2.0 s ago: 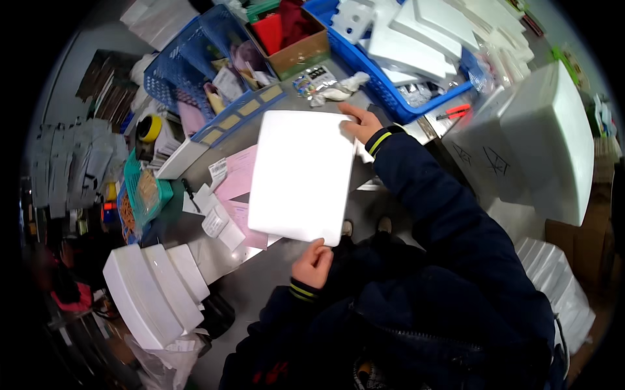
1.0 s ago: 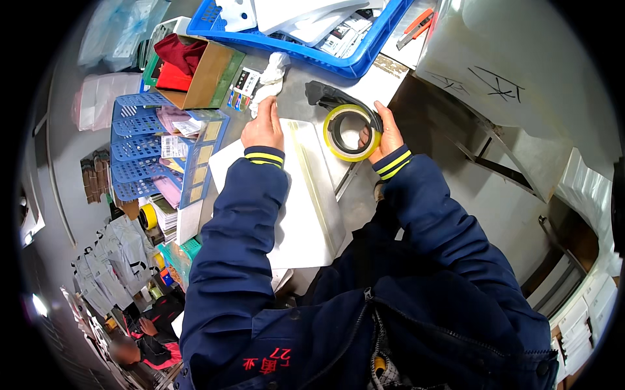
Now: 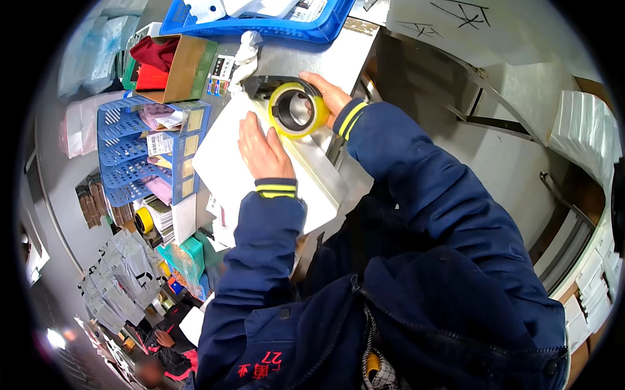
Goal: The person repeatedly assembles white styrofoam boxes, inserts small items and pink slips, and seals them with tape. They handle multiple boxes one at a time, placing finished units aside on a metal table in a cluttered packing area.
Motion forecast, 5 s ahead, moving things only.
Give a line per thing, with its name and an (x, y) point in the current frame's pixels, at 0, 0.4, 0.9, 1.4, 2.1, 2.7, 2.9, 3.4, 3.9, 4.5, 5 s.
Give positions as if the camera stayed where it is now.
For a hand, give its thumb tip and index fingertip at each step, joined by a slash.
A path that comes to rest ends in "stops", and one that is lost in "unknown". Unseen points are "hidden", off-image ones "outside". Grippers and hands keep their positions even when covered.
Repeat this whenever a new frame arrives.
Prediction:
white lidded styrofoam box: (271, 166) (271, 167) (280, 166) (277, 165) (272, 162) (267, 162) (267, 161) (263, 167) (269, 168) (217, 175) hidden
black dispenser with yellow tape roll: (291, 105) (309, 113) (375, 228) (363, 253) (321, 82) stops
left hand: (271, 130)/(255, 114) (274, 123)/(266, 99) (272, 118)/(277, 95) (280, 117)/(285, 103) (254, 126)/(244, 111) (251, 128)/(247, 115) (251, 129)/(247, 117) (253, 130)/(248, 117) (231, 208)/(213, 209) (228, 228)/(226, 215) unknown
right hand: (305, 72)/(297, 83) (321, 84)/(312, 93) (392, 214)/(376, 215) (350, 238)/(348, 239) (327, 142)/(324, 137) (274, 118)/(278, 128) (292, 139)/(294, 150) (254, 102)/(255, 110) (332, 151)/(337, 153) (285, 230)/(291, 169) unknown

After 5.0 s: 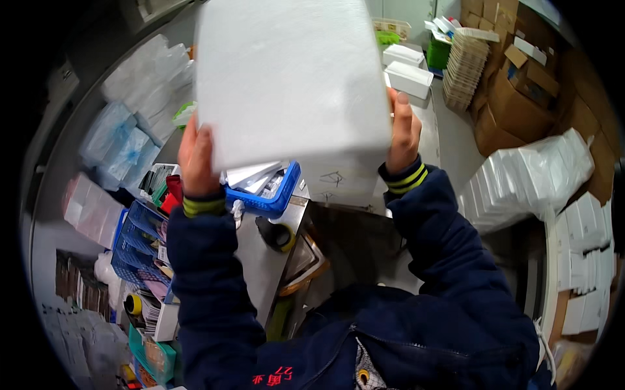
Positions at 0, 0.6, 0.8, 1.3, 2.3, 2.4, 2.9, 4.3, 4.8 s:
white lidded styrofoam box: (293, 83) (320, 81) (329, 78) stops
white styrofoam box topped with pads: (408, 80) (408, 80) (408, 80) (408, 80) (408, 80) (408, 80) (400, 85) (408, 196) (412, 193)
left hand: (200, 131)/(211, 110) (228, 92)/(244, 88) (248, 147)/(246, 132) (431, 166)/(430, 161) (430, 126)/(430, 129) (425, 117)/(424, 119) (407, 90)/(394, 100) (422, 223)/(410, 231) (419, 199)/(409, 206)
right hand: (401, 99)/(372, 100) (392, 120)/(383, 114) (402, 126)/(395, 121) (456, 172)/(445, 169) (443, 116)/(440, 116) (439, 96)/(437, 95) (407, 78)/(406, 83) (407, 174)/(397, 179) (407, 114)/(405, 120)

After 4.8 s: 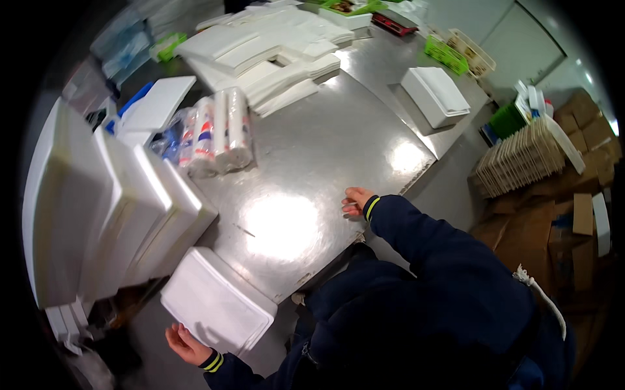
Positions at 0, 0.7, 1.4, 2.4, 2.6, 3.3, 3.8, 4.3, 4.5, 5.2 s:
white styrofoam box topped with pads: (436, 96) (432, 96) (356, 161) (291, 243) (294, 243) outside outside (147, 384) (134, 366) (99, 259)
white absorbent pad sheet: (443, 91) (438, 89) (361, 149) (290, 244) (294, 245) outside outside (137, 387) (124, 368) (87, 262)
left hand: (179, 332)/(167, 327) (287, 206)/(266, 200) (327, 237)/(305, 226) (300, 264)/(281, 274) (301, 263)/(283, 272) outside outside outside (138, 384)/(141, 380) (92, 272)/(94, 266)
right hand: (346, 190)/(346, 191) (434, 122)/(432, 123) (406, 189)/(400, 188) (298, 210)/(292, 209) (307, 211)/(300, 213) (216, 348)/(208, 336) outside/(183, 382) (147, 359)/(152, 354) (137, 341)/(142, 338) (112, 248)/(116, 249)

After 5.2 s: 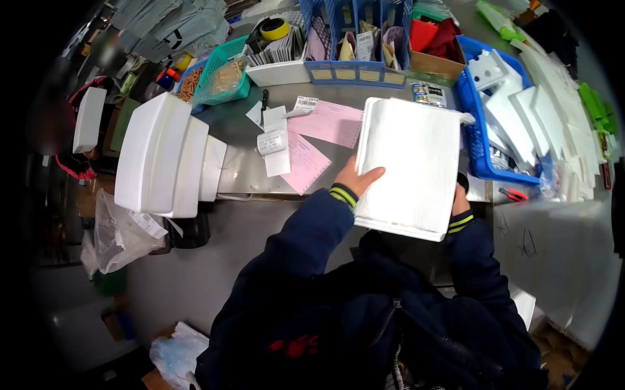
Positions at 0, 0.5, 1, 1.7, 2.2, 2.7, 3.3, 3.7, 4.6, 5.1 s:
white styrofoam box topped with pads: (408, 168) (409, 155) (402, 152) (398, 141) stops
white absorbent pad sheet: (413, 166) (413, 148) (413, 145) (407, 139) (411, 141) (403, 131) stops
long white paper receipt: (274, 141) (274, 141) (274, 141) (274, 141) (274, 141) (274, 141) (285, 147) (273, 182) (291, 174) (283, 145)
left hand: (380, 171)/(368, 158) (386, 164)/(367, 150) (375, 166)/(361, 148) (413, 170)/(419, 148) (416, 192)/(418, 160) (357, 168)/(351, 149) (282, 150)/(272, 145) (276, 176)/(263, 158) (280, 196)/(263, 177) (278, 156)/(283, 147)
right hand: (448, 182)/(437, 179) (448, 169)/(445, 166) (433, 167)/(440, 161) (418, 174)/(425, 166) (408, 131)/(406, 114) (417, 131)/(414, 113) (284, 118)/(290, 102) (275, 162)/(270, 159) (301, 145)/(303, 146) (287, 145)/(289, 142)

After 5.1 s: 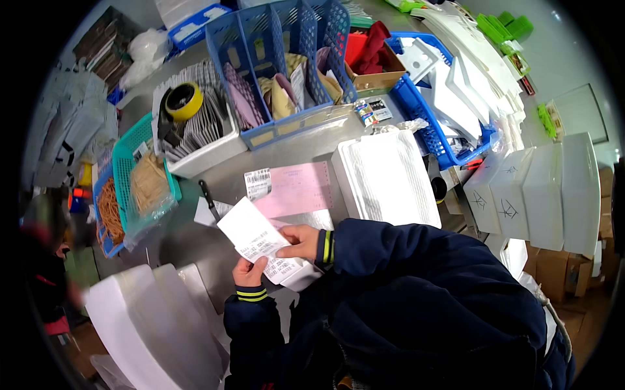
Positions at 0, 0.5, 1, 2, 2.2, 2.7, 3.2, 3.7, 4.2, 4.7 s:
long white paper receipt: (264, 244) (411, 35) hidden hidden hidden hidden hidden hidden hidden hidden
pink slip with barcode label: (291, 188) (291, 188) (291, 188) (276, 177) (357, 86) hidden hidden hidden hidden hidden
pink printed order slip: (291, 245) (291, 245) (276, 241) (290, 209) (290, 209) (290, 209) (297, 209) (274, 221) (281, 231) (266, 212)
left hand: (265, 258)/(262, 245) (281, 234)/(280, 229) (278, 254)/(278, 251) (247, 252)/(236, 246) (243, 262)/(234, 258) (259, 271)/(249, 267) (270, 223)/(253, 213) (269, 236)/(267, 236) (252, 250)/(248, 247) (239, 256)/(234, 249)
right hand: (279, 250)/(272, 241) (408, 53)/(408, 48) (367, 71)/(370, 63) (280, 162)/(278, 153) (373, 73)/(369, 66) (360, 48)/(354, 43) (331, 89)/(323, 74) (261, 197)/(255, 189) (260, 173)/(261, 176) (367, 36)/(367, 34)

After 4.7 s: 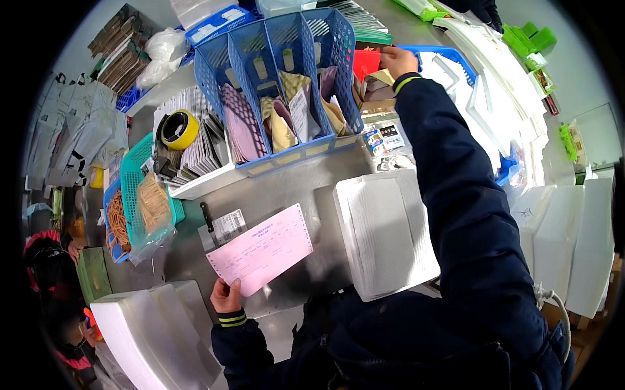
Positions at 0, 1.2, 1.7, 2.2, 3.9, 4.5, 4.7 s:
pink printed order slip: (261, 251) (265, 255) (257, 280) (257, 276) (244, 288) stops
red ballpoint pen: hidden hidden hidden hidden (292, 297) (306, 265) (276, 279)
small red pen cap: hidden hidden hidden hidden (280, 318) (256, 324) (271, 307)
left hand: (237, 281)/(233, 274) (240, 283)/(238, 272) (248, 304)/(246, 296) (247, 294)/(246, 290) (287, 324)/(273, 316) (255, 330)/(265, 333) (269, 312)/(268, 311)
right hand: (383, 54)/(384, 51) (428, 293)/(425, 300) (386, 310)/(389, 304) (390, 307)/(391, 301) (279, 306)/(287, 313) (293, 266)/(292, 271) (266, 285)/(267, 283)

